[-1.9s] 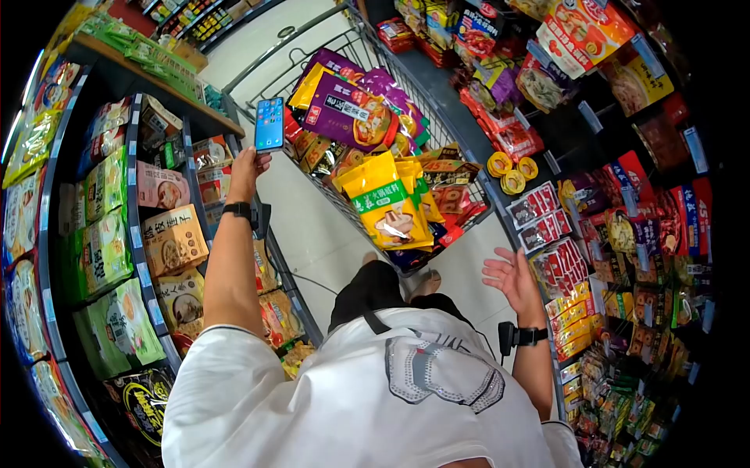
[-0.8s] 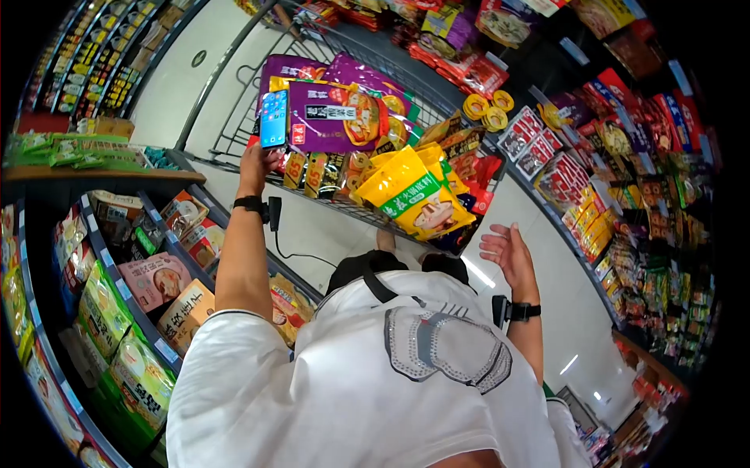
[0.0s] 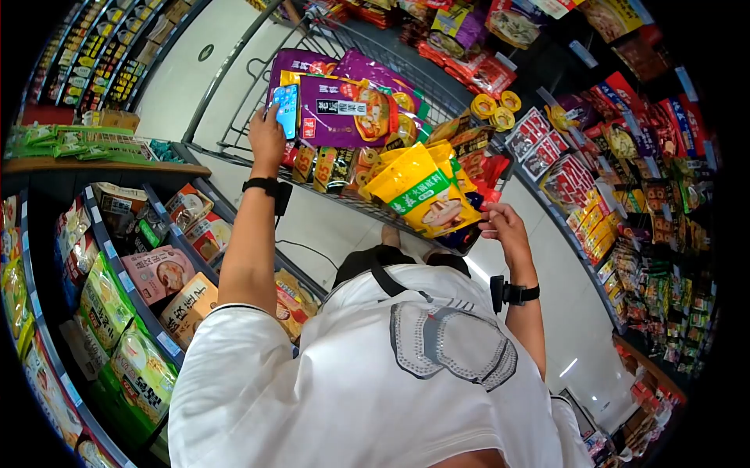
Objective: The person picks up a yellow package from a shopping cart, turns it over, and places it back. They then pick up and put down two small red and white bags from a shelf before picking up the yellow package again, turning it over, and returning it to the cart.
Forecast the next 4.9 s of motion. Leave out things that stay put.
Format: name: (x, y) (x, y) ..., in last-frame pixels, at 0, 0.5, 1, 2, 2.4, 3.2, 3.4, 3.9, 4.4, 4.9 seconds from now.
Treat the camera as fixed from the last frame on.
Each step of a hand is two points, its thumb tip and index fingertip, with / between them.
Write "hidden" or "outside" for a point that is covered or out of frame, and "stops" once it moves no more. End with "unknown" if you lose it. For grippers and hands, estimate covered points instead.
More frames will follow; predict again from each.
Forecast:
yellow hot pot base package with green band: (423, 193) (423, 193) (423, 193) (437, 193) (452, 176) (464, 160) (468, 164) (389, 168) (342, 157) (346, 170)
bunch of yellow hot pot base packages: (450, 165) (450, 165) (450, 165) (450, 165) (450, 165) (450, 165) (450, 165) (450, 165) (427, 184) (421, 181)
left hand: (274, 122)/(277, 103) (279, 120)/(285, 103) (272, 115)/(270, 102) (411, 183)/(410, 182) (398, 105)/(406, 104) (436, 172)/(439, 166) (437, 171)/(441, 164) (369, 158)/(392, 165) (341, 168)/(364, 171) (344, 175)/(364, 180)
right hand: (493, 210)/(486, 207) (496, 221)/(489, 217) (486, 206)/(482, 201) (452, 203)/(461, 181) (477, 189)/(473, 177) (489, 193)/(479, 174) (487, 199)/(481, 177) (407, 254)/(403, 228) (462, 202)/(463, 191) (437, 198)/(442, 183)

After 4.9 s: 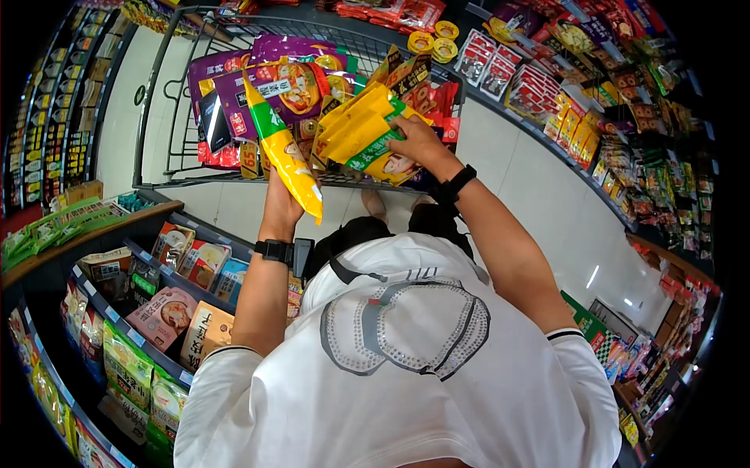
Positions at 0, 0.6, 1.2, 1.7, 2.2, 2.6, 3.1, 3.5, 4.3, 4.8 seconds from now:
yellow hot pot base package with green band: (282, 150) (285, 151) (297, 157) (306, 152) (323, 148) (347, 140) (358, 125) (369, 118) (366, 155) (367, 164)
bunch of yellow hot pot base packages: (367, 133) (368, 134) (371, 130) (371, 133) (376, 131) (392, 125) (414, 151) (397, 137) (362, 109) (367, 123)
left hand: (281, 155)/(304, 153) (280, 159)/(303, 157) (276, 159)/(301, 152) (283, 157)/(311, 149) (299, 156)/(324, 150) (319, 147)/(340, 144) (327, 136)/(344, 136) (338, 128)/(349, 125) (303, 149)/(308, 146) (289, 164)/(292, 168)
right hand: (389, 144)/(390, 127) (381, 176)/(380, 156) (403, 133)/(409, 126) (396, 138)/(402, 116) (385, 138)/(391, 114) (398, 143)/(400, 117) (403, 125)/(409, 118) (409, 130)/(415, 122) (399, 128)/(405, 126) (470, 135)/(464, 133)

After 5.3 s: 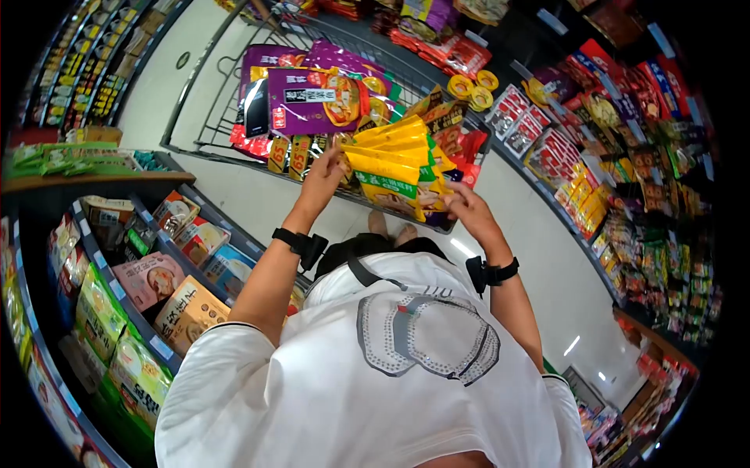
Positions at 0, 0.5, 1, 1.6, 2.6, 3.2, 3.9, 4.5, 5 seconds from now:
bunch of yellow hot pot base packages: (398, 150) (398, 150) (394, 146) (396, 147) (397, 142) (380, 136) (355, 131) (293, 115) (293, 115)
left hand: (343, 166)/(339, 150) (328, 209)/(319, 195) (352, 171)/(347, 150) (374, 158)/(373, 152) (378, 162)/(376, 144) (373, 163)/(369, 145) (326, 166)/(321, 150) (273, 162)/(254, 141) (263, 151)/(250, 134)
right hand: (448, 201)/(445, 187) (433, 190)/(428, 173) (424, 152)/(424, 139) (425, 147)/(425, 149) (421, 132)/(423, 133) (421, 134)/(420, 138) (418, 141)/(419, 141) (437, 165)/(433, 165) (411, 174)/(410, 172)

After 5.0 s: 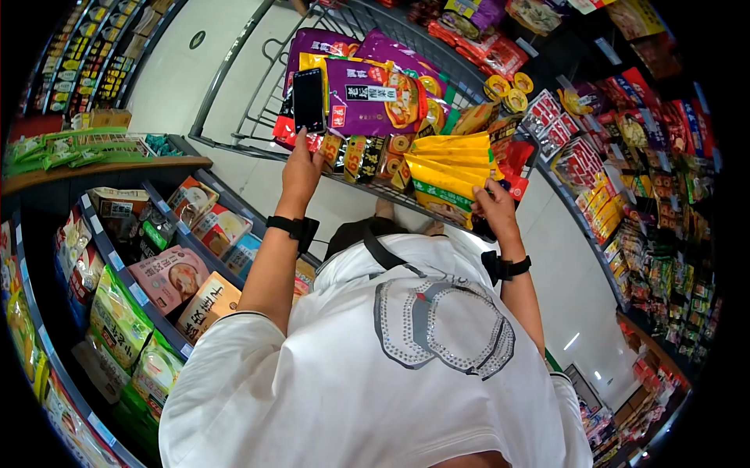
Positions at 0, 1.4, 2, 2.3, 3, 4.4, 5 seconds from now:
yellow hot pot base package with green band: (444, 194) (421, 143) (418, 153) (433, 156) (435, 155) (349, 106) (370, 113)
left hand: (319, 151)/(302, 130) (394, 122)/(406, 118) (333, 143)/(333, 136) (312, 149)/(303, 129) (312, 143)/(304, 126) (359, 119)/(402, 142) (369, 128)/(402, 155)
right hand: (476, 190)/(474, 187) (462, 145)/(453, 138) (434, 170)/(432, 159) (447, 171)/(444, 160) (448, 169)/(444, 158) (420, 163)/(394, 160) (429, 158)/(406, 155)

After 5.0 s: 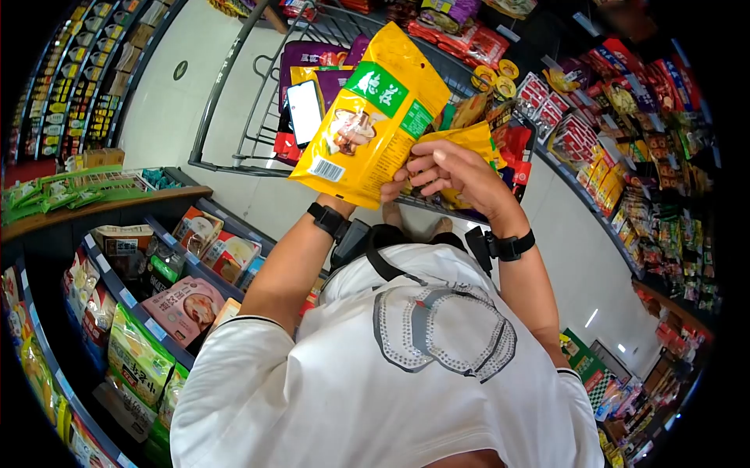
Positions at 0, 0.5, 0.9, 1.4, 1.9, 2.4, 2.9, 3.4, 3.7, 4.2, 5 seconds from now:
yellow hot pot base package with green band: (370, 117) (369, 119) (380, 125) (404, 136) (419, 130) (420, 125) (419, 123) (418, 122) (428, 121) (428, 122) hidden
left hand: (375, 131)/(411, 153) (370, 131)/(409, 152) (364, 135)/(407, 154) (376, 129)/(402, 134) (389, 132)/(397, 128) (399, 136)/(393, 127) (403, 151)/(393, 130) (390, 148)/(385, 131) (396, 155)/(387, 138) (387, 138)/(382, 125) (309, 139)/(308, 116)
right hand: (440, 151)/(416, 152) (443, 150)/(419, 149) (441, 151)/(419, 148) (446, 145)/(420, 138) (441, 142)/(430, 134) (446, 128)/(429, 126) (456, 122)/(426, 126) (451, 126)/(429, 125) (458, 127)/(437, 125) (460, 130)/(442, 121) unknown

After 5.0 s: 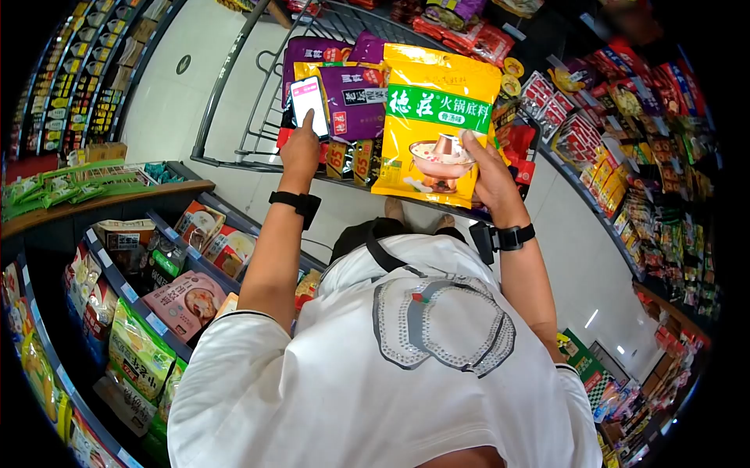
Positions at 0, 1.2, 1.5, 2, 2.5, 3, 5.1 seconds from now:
left hand: (312, 135)/(311, 112) (389, 135)/(403, 136) (388, 137)/(402, 135) (385, 138)/(398, 136) (347, 137)/(361, 143) (319, 146)/(313, 129) (331, 153)/(326, 151)

